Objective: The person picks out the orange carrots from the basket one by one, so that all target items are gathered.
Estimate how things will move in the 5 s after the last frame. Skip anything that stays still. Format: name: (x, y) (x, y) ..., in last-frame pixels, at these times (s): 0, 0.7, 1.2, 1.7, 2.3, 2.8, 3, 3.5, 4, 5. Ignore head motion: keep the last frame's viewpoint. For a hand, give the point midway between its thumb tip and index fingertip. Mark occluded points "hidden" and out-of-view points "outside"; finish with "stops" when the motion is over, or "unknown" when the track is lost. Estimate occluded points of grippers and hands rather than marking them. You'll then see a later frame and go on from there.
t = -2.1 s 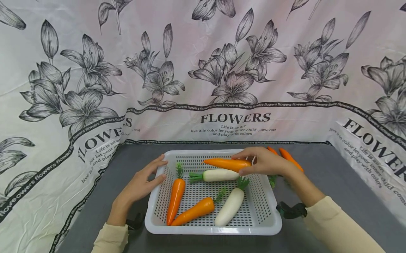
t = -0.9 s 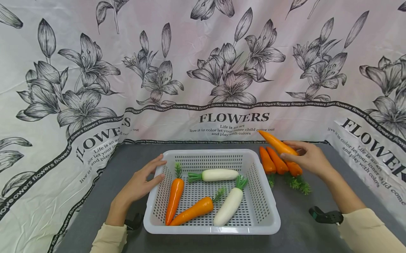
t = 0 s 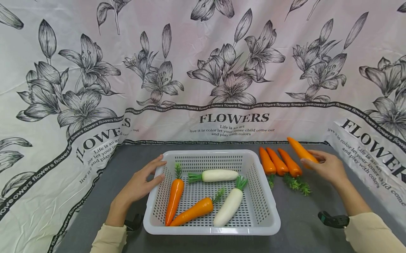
orange carrot with green top: (302, 151) (303, 161) (302, 161) stops
right hand: (306, 155) (308, 162) (307, 163) (307, 163) (309, 162) (292, 143) (276, 141) (243, 147) (214, 162) (200, 197)

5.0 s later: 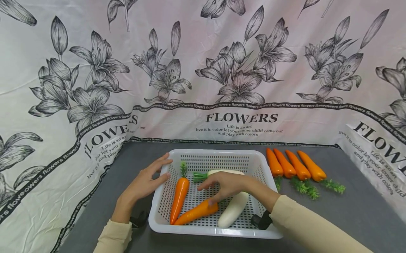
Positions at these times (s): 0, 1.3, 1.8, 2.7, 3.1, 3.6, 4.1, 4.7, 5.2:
orange carrot with green top: (199, 212) (200, 206) (201, 205) (194, 180) (196, 171) (198, 165) (202, 158) (207, 150) (214, 135)
right hand: (206, 197) (213, 202) (211, 201) (205, 181) (206, 174) (207, 168) (210, 162) (214, 156) (223, 142)

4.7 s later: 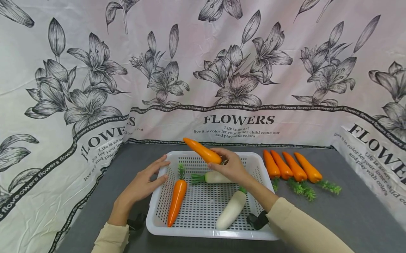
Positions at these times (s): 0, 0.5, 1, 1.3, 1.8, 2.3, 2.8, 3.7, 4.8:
orange carrot with green top: (204, 152) (212, 136) (256, 129) (276, 132) (313, 145) (324, 161) (320, 166) stops
right hand: (211, 157) (221, 143) (261, 135) (282, 138) (315, 150) (329, 165) (328, 169) (324, 153) (220, 155)

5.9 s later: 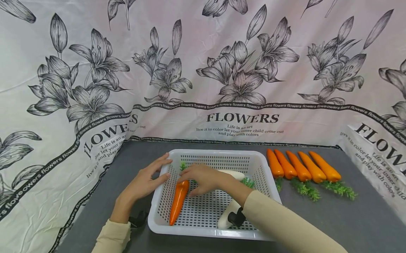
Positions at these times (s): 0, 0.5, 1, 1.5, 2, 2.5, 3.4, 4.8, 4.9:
orange carrot with green top: (180, 199) (183, 201) (185, 203) (187, 204) (182, 203) (182, 191) (190, 167) (292, 137) (301, 137)
white radish with green top: (229, 174) (229, 174) (229, 174) (229, 174) (234, 177) (224, 188) stops
right hand: (187, 189) (187, 194) (191, 197) (193, 200) (191, 200) (191, 191) (198, 168) (298, 139) (307, 140)

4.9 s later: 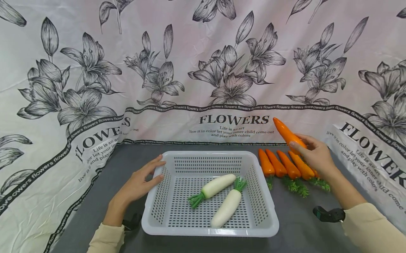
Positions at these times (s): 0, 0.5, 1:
orange carrot with green top: (289, 136) (319, 144) (327, 152)
right hand: (295, 139) (323, 146) (333, 155)

